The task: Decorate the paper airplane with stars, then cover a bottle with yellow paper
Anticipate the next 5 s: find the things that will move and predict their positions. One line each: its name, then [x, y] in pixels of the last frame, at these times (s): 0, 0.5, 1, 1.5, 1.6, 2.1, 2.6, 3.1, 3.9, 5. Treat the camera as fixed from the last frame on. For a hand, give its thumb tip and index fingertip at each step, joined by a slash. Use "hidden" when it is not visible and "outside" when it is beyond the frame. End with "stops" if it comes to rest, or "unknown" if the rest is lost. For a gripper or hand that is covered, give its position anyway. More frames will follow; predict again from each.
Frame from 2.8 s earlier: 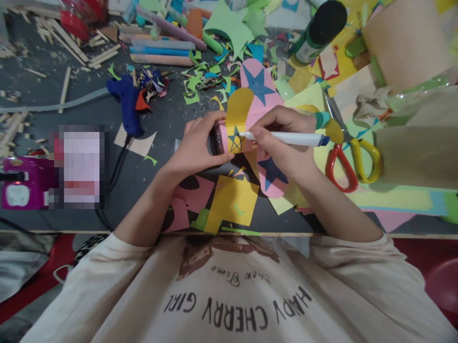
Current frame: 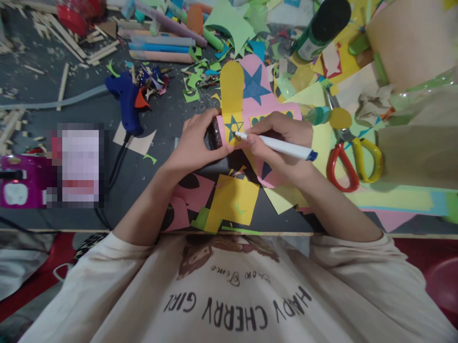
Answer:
white marker with blue end: [277, 145] [276, 148] [277, 146] [287, 141] [284, 142] [284, 144] [286, 142] [283, 140] [285, 142] [281, 142]
right hand: [242, 138]/[245, 148] [242, 140]/[245, 152] [244, 139]/[247, 152] [248, 136]/[254, 148] [249, 136]/[256, 148] [245, 138]/[255, 150] [248, 135]/[256, 150] [247, 132]/[255, 146] [250, 137]/[257, 152] [244, 134]/[252, 146]

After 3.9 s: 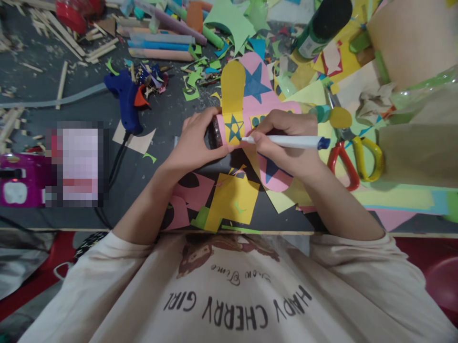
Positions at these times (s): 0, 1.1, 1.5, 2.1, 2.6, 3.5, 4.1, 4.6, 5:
white marker with blue end: [286, 141] [281, 140] [282, 140] [283, 137] [283, 137] [287, 137] [290, 135] [289, 134] [292, 132]
right hand: [249, 135]/[257, 151] [244, 132]/[252, 144] [243, 133]/[253, 146] [245, 131]/[255, 145] [245, 130]/[255, 142] [243, 130]/[259, 144] [250, 129]/[262, 144] [248, 124]/[261, 138] [252, 124]/[263, 139]

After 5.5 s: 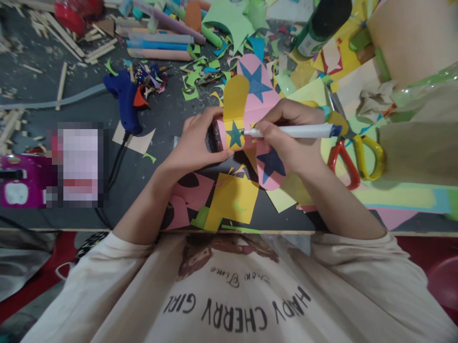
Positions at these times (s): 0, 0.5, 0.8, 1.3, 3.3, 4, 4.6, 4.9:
pink and yellow paper airplane with blue stars: [258, 119] [259, 119] [258, 119] [259, 118] [231, 145] [227, 137] [221, 134] [220, 134]
left hand: [237, 155]/[227, 118] [234, 155]/[227, 116] [234, 155]/[227, 117] [234, 155]/[227, 117] [200, 138]/[207, 147] [232, 149]/[247, 145] [222, 139]/[235, 136] [226, 138]/[235, 132]

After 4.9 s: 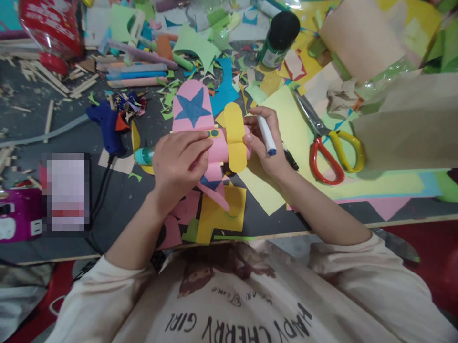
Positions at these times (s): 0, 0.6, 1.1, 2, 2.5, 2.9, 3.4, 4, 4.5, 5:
white marker with blue end: [266, 133] [266, 133] [310, 140] [267, 160] [278, 157] [285, 154] [286, 158] [280, 158] [276, 161] [268, 168]
left hand: [205, 151]/[215, 144] [230, 154]/[242, 129] [232, 156]/[242, 127] [231, 154]/[243, 129] [235, 156]/[243, 128] [238, 154]/[244, 128] [233, 148]/[237, 118] [235, 151]/[239, 127] [226, 134]/[238, 118] [227, 136]/[238, 120]
right hand: [241, 138]/[247, 116] [243, 136]/[245, 114] [285, 138]/[271, 119] [241, 158]/[233, 154] [248, 154]/[244, 153] [255, 150]/[251, 152] [259, 152]/[254, 146] [257, 149]/[255, 148] [253, 153]/[249, 152] [245, 159]/[241, 162]

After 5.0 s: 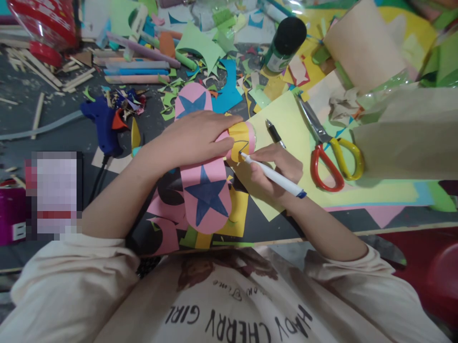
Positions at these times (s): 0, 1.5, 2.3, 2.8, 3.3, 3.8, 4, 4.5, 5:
white marker with blue end: [273, 174] [273, 161] [272, 173] [284, 176] [273, 162] [279, 172] [282, 175] [286, 175] [273, 164]
left hand: [230, 139]/[241, 123] [231, 152]/[244, 125] [230, 144]/[240, 124] stops
right hand: [249, 164]/[245, 167] [252, 156]/[245, 150] [249, 164]/[242, 164] [258, 166]/[254, 161] [251, 155]/[247, 148] [256, 159]/[252, 161] [255, 161]/[252, 165] [260, 164]/[255, 163] [252, 157]/[248, 153]

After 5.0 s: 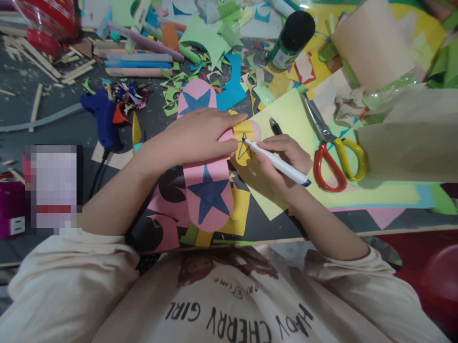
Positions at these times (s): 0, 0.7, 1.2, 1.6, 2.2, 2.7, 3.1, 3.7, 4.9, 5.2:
white marker with blue end: [277, 162] [280, 167] [280, 168] [280, 169] [273, 165] [278, 170] [285, 172] [301, 177] [283, 157] [284, 159]
left hand: [233, 143]/[245, 122] [232, 143]/[245, 122] [233, 142]/[244, 122] [233, 141]/[244, 123] [238, 132]/[246, 123] stops
right hand: [256, 155]/[251, 151] [256, 159]/[252, 159] [254, 159]/[251, 159] [254, 161]/[248, 162] [250, 160]/[246, 155] [253, 160]/[249, 164] [259, 155]/[255, 165] [270, 163]/[266, 168] [260, 152]/[256, 149] [259, 152]/[255, 150]

